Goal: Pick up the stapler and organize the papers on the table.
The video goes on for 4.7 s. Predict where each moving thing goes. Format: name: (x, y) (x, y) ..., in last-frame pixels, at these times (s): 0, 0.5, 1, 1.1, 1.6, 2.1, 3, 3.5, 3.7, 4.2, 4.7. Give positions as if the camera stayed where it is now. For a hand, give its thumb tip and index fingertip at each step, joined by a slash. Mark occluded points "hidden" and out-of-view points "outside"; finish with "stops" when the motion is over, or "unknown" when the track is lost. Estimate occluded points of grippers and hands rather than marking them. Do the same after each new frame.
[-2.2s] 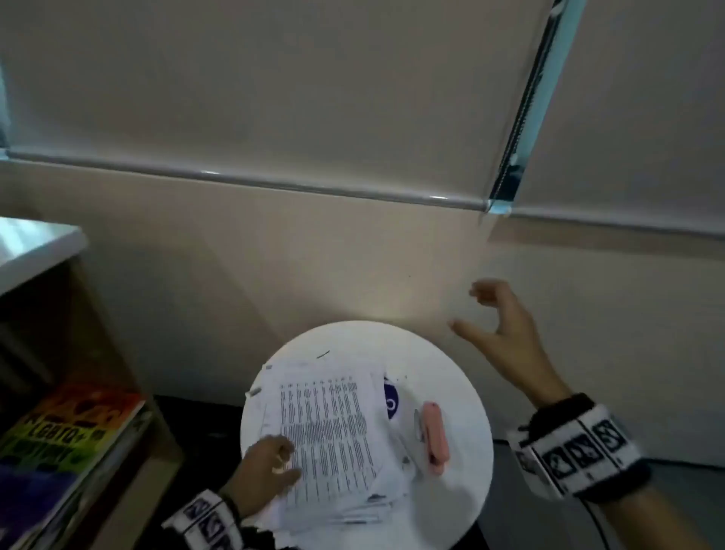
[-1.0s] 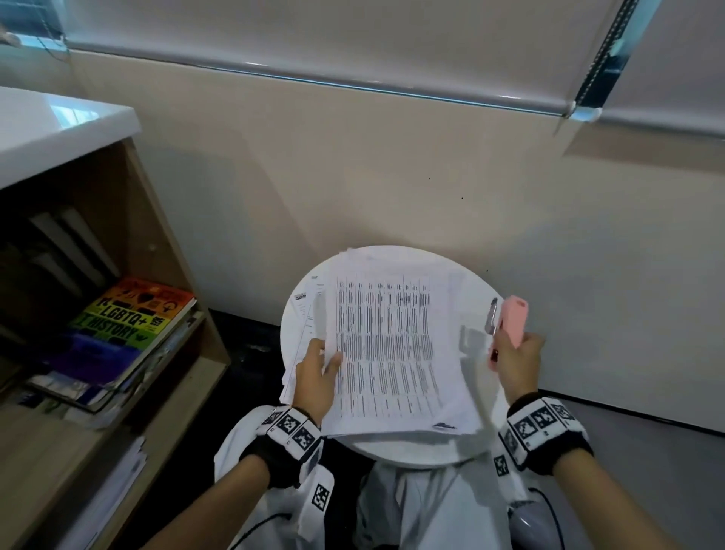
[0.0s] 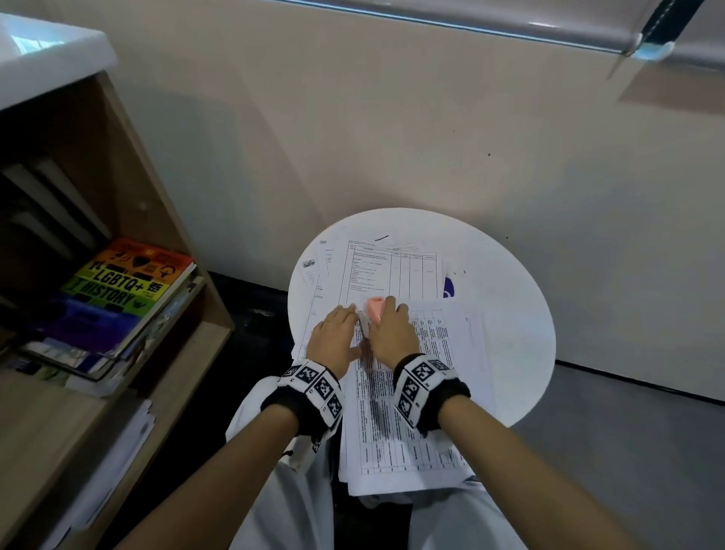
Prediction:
pink stapler: (376, 313) (370, 307) (374, 300) (374, 297) (446, 307) (458, 317) (451, 303) (478, 300) (526, 334) outside outside
left hand: (363, 344)/(359, 310) (359, 346)/(360, 312) (356, 341)/(359, 307) (355, 341)/(359, 307) (384, 339)/(359, 300) (441, 361)/(436, 320) (432, 365)/(431, 319) (447, 347)/(441, 319) (491, 331)/(492, 333) (633, 440)/(650, 464) (560, 508)/(573, 519)
right hand: (373, 318)/(386, 301) (372, 323)/(382, 300) (368, 307)/(384, 293) (367, 301)/(385, 291) (437, 307)/(455, 303) (452, 321)/(464, 313) (440, 305)/(459, 296) (466, 307)/(483, 299) (510, 335)/(526, 321) outside outside

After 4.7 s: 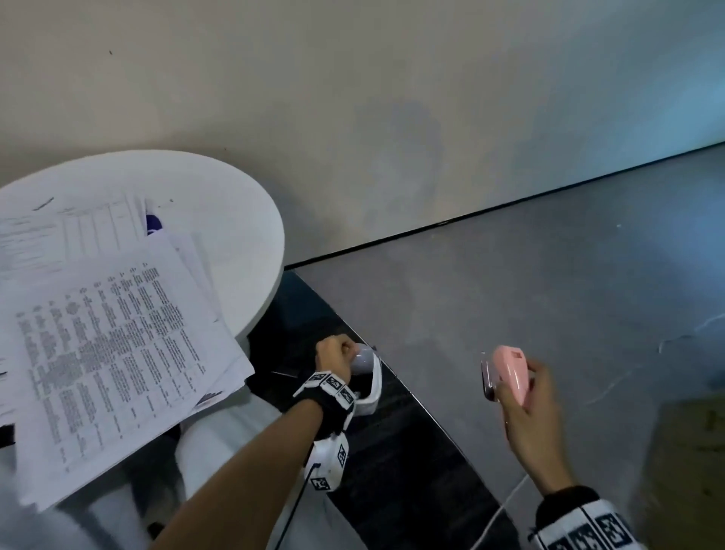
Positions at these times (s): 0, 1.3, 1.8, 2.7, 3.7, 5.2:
pink stapler: (510, 375) (157, 282) (183, 276) (184, 278) (181, 277) (204, 270)
stack of papers with dense printed text: (113, 357) (127, 347) (134, 344) (145, 341) (144, 342) (146, 353)
left hand: (350, 356)/(359, 357) (87, 339)/(9, 346) (48, 340)/(31, 322) (78, 332)/(25, 325) (69, 320)/(36, 313) (79, 331)/(83, 345)
right hand: (501, 385)/(514, 366) (141, 312)/(153, 294) (155, 305)/(182, 287) (165, 304)/(174, 292) (165, 304)/(169, 288) (172, 302)/(207, 268)

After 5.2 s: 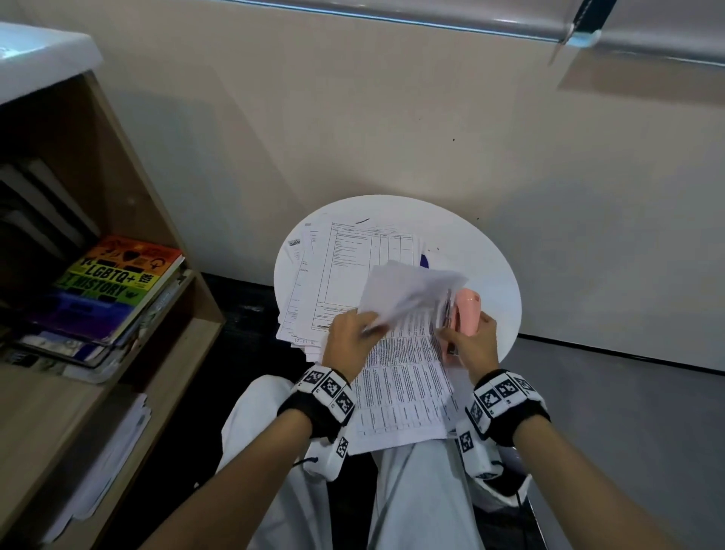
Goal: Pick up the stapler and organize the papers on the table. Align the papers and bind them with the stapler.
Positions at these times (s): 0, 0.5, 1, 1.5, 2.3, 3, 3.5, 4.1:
pink stapler: (463, 320) (507, 285) (519, 279) (511, 238) (502, 246) (551, 111) (430, 114) (434, 114)
stack of papers with dense printed text: (402, 361) (446, 273) (456, 270) (449, 227) (467, 227) (437, 246) (431, 254) (436, 252)
left hand: (384, 327)/(385, 338) (401, 261)/(390, 261) (405, 230)/(376, 206) (392, 197)/(344, 166) (388, 214)/(384, 208) (372, 205)/(381, 213) (378, 211)/(385, 222) (379, 199)/(387, 210)
right hand: (434, 333)/(461, 317) (465, 297)/(486, 277) (466, 299)/(486, 273) (457, 255)/(479, 236) (455, 260)/(470, 246) (524, 85)/(516, 93) (413, 79)/(409, 107) (417, 85)/(407, 109)

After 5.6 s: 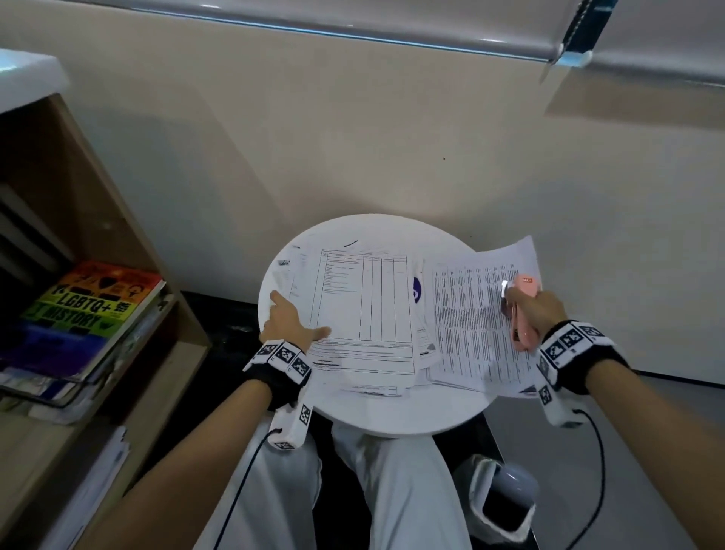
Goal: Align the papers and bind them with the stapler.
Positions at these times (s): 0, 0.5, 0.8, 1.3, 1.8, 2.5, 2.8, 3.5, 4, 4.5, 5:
pink stapler: (523, 311) (476, 308) (457, 347) (472, 346) (487, 338) (400, 320) (363, 324) (353, 312) (347, 295) (425, 313) (412, 312)
stack of papers with dense printed text: (485, 320) (441, 318) (460, 311) stops
stack of printed table forms: (362, 318) (345, 317) (342, 313) (370, 294) (380, 302) (388, 384) (393, 382) (393, 381) (394, 381) (397, 383) (389, 390)
left hand: (330, 331)/(273, 297) (307, 323)/(273, 316) (296, 309)/(292, 309) (324, 296)/(309, 289) (332, 292)/(310, 266) (349, 348)/(337, 317) (350, 358)/(335, 321) (351, 363)/(343, 322) (352, 364)/(344, 327) (404, 348)/(382, 310) (388, 367)/(390, 312)
right hand: (505, 292)/(513, 305) (453, 291)/(459, 306) (436, 329)/(442, 343) (456, 323)/(455, 341) (467, 312)/(467, 334) (387, 314)/(389, 308) (349, 320)/(357, 303) (347, 316)/(357, 300) (345, 301)/(354, 284) (410, 312)/(425, 304) (404, 314)/(416, 302)

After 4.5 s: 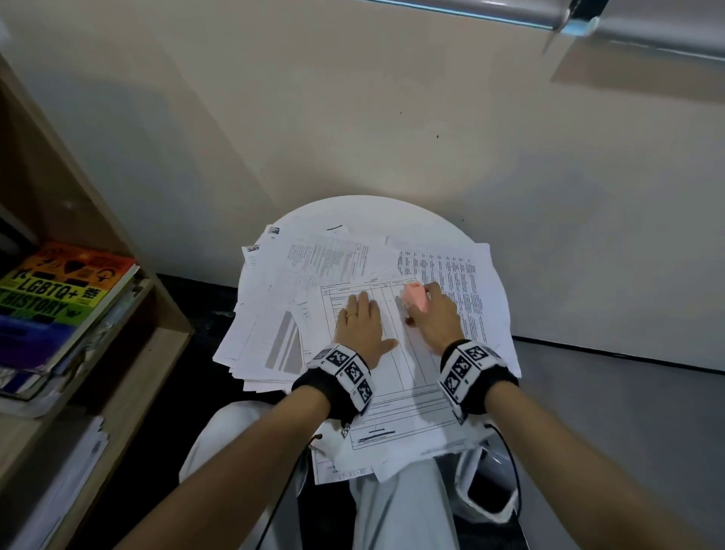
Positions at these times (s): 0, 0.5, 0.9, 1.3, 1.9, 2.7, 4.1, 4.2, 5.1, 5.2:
pink stapler: (416, 301) (401, 300) (399, 293) (395, 284) (422, 289) outside (521, 372) (468, 339) (434, 320) (436, 319)
left hand: (393, 337)/(370, 297) (376, 356)/(378, 299) (376, 359)/(379, 304) (376, 359)/(382, 300) (391, 291)/(396, 296) (563, 453)/(555, 455) (432, 328)/(419, 313) (372, 337)/(335, 314) (338, 334)/(292, 323) (332, 331)/(295, 325)
right hand: (400, 299)/(416, 291) (393, 301)/(406, 289) (392, 297)/(404, 281) (394, 289)/(408, 274) (414, 297)/(425, 272) outside (480, 377)/(504, 380) (431, 350)/(452, 350) (414, 340)/(424, 330) (418, 343)/(426, 332)

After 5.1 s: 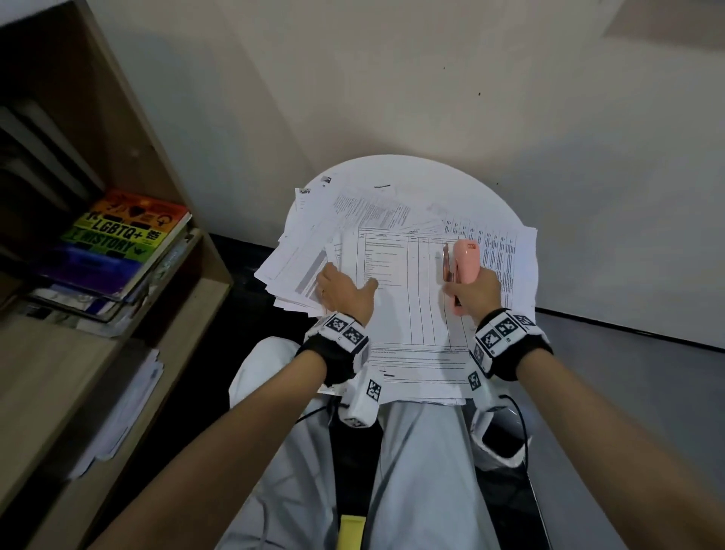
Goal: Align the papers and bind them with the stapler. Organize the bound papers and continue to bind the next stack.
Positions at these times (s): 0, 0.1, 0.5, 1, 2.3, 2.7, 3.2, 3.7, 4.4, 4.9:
pink stapler: (464, 270) (466, 269) (476, 277) (481, 275) (477, 278) (501, 194) (480, 214) (467, 254) (485, 190) (483, 203)
stack of printed table forms: (408, 312) (408, 315) (412, 311) (413, 317) (409, 301) (423, 177) (396, 273) (397, 278) (410, 177) (421, 197)
left hand: (375, 277)/(333, 266) (370, 274)/(335, 268) (378, 275)/(364, 267) (366, 272)/(356, 261) (373, 257)/(359, 244) (369, 152)/(346, 131) (363, 167)/(357, 178) (376, 252)/(355, 211) (382, 180)/(342, 150) (382, 147)/(365, 133)
right hand: (444, 288)/(454, 280) (448, 290)/(456, 282) (454, 295)/(462, 287) (461, 294)/(468, 282) (454, 289)/(462, 285) (456, 212)/(474, 194) (445, 236)/(454, 224) (445, 275)/(453, 261) (445, 215)/(476, 162) (451, 227)/(476, 184)

